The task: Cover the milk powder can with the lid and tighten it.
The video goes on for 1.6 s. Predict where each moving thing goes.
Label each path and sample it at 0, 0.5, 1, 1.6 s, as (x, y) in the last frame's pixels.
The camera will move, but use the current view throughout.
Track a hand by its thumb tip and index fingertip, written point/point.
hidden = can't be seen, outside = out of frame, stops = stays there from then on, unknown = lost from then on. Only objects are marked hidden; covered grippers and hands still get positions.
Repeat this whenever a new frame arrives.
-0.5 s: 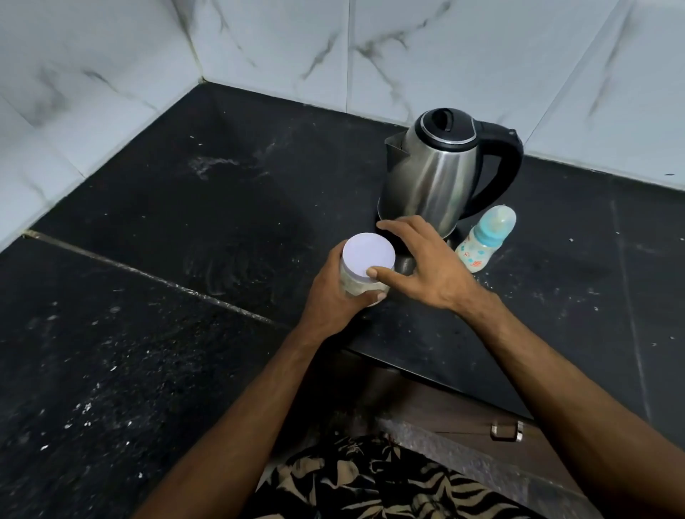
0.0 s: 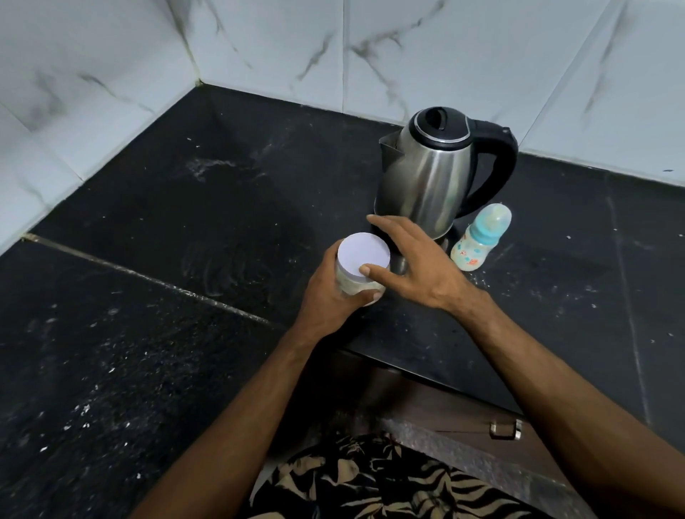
right hand: (363, 268)/(371, 219) (353, 272)/(359, 225) (355, 282)/(339, 233) (334, 269)/(349, 240)

